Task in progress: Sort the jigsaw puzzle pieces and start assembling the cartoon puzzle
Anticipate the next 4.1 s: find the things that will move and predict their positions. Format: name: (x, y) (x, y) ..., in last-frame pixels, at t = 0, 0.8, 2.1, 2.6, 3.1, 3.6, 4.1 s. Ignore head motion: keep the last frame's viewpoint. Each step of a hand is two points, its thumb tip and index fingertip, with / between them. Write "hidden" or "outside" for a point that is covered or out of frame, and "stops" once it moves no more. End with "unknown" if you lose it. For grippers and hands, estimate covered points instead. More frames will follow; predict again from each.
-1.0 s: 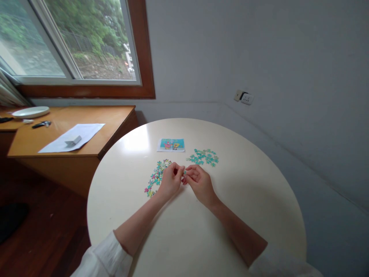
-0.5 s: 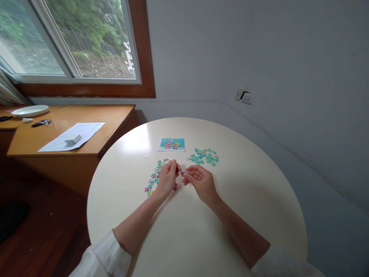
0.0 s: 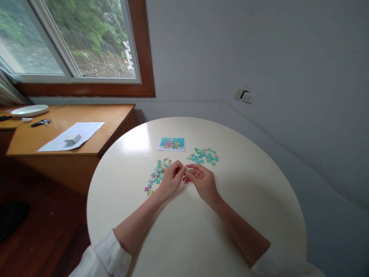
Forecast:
left hand: (186, 167)/(182, 174) (185, 163)/(178, 176) (185, 164)/(178, 175) (183, 160)/(179, 174) (187, 165)/(180, 175) (184, 162)/(179, 175) (182, 161)/(180, 174)
right hand: (184, 172)/(187, 168) (179, 178)/(183, 168) (180, 176)/(184, 168) (182, 176)/(184, 169) stops

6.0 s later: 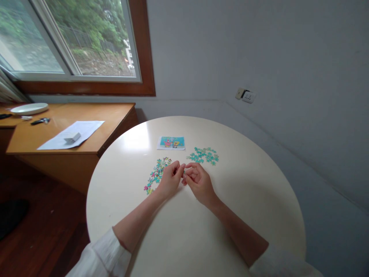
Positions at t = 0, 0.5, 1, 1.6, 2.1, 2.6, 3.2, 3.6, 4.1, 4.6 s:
magenta and blue puzzle piece: (184, 173) (182, 173) (187, 170) (183, 175) (187, 170) (195, 168) (197, 180) (198, 184) (198, 187) (198, 188)
left hand: (186, 164)/(178, 175) (182, 160)/(177, 175) (187, 167)/(181, 177) (185, 162)/(178, 177) (188, 166)/(181, 177) (167, 151)/(162, 165) (156, 161)/(153, 167) (144, 172)/(144, 175) (145, 173)/(145, 175) (147, 172)/(147, 174)
right hand: (183, 174)/(186, 169) (183, 174)/(186, 169) (186, 172)/(188, 167) (184, 174)/(187, 169) (185, 171)/(189, 167) (194, 166)/(192, 164) (197, 178)/(197, 178) (197, 182)/(200, 179) (197, 185)/(201, 183) (197, 186)/(201, 183)

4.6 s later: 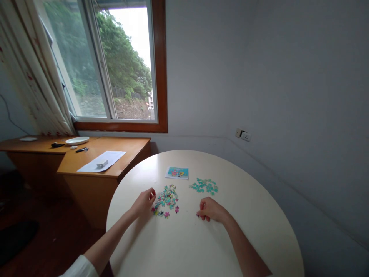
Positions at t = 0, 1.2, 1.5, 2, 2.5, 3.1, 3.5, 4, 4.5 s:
teal puzzle piece with pink marking: hidden hidden hidden hidden (173, 198) (186, 195) (190, 200) (189, 199) (195, 200)
left hand: (156, 195)/(156, 198) (175, 201)/(176, 198) (175, 202)/(177, 198) (175, 201)/(176, 197) (171, 199)/(174, 199) (189, 191)/(185, 193) (191, 197)/(189, 197) (189, 194)/(184, 195) (190, 196)/(186, 201)
right hand: (198, 215)/(202, 211) (196, 209)/(203, 208) (196, 209)/(203, 208) (196, 209)/(203, 208) (196, 208)/(203, 207) (194, 191)/(195, 196) (190, 198)/(192, 204) (192, 196)/(190, 193) (194, 202)/(192, 199)

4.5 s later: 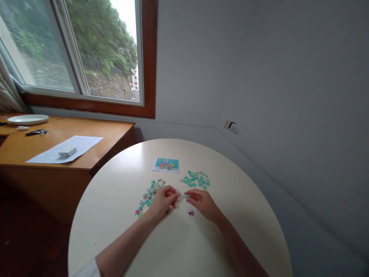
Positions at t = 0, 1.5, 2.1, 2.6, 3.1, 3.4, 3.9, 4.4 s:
teal puzzle piece with pink marking: (187, 196) (190, 205) stops
left hand: (182, 194)/(177, 199) (186, 228)/(194, 219) (186, 228)/(193, 222) (185, 228)/(192, 223) (186, 227)/(194, 220) (187, 226)/(196, 217) (187, 227)/(197, 216) (177, 197)/(180, 198)
right hand: (186, 200)/(184, 196) (189, 206)/(189, 205) (190, 206)/(189, 204) (192, 207)/(191, 198) (193, 206)/(191, 199) (194, 201)/(193, 197) (195, 197)/(194, 194) (195, 197)/(196, 196)

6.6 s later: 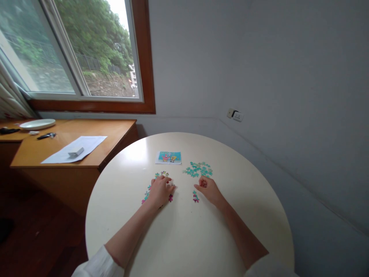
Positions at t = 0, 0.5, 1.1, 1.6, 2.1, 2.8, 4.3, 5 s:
dark multicolored puzzle piece: hidden hidden hidden hidden hidden (165, 184) (166, 176) (167, 176)
left hand: (173, 186)/(172, 183) (172, 184)/(173, 184) (163, 178)/(166, 174) (158, 177)/(163, 173) (158, 175)/(162, 173) (166, 186)/(167, 185) (169, 174)/(163, 175) (170, 176)/(165, 173)

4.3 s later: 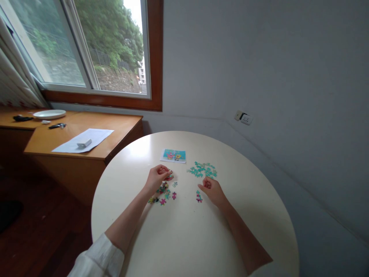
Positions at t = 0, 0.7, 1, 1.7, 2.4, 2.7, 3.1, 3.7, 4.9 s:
dark multicolored puzzle piece: (171, 173) (172, 173) (172, 173) (157, 172) (156, 174) (156, 174) (155, 175) (155, 174) hidden
left hand: (174, 171)/(168, 172) (174, 174)/(170, 171) (174, 173)/(171, 170) (159, 169)/(158, 170) (156, 172)/(157, 173) (156, 173)/(156, 173) (156, 173)/(156, 173) (155, 170)/(156, 173) (160, 174)/(164, 174)

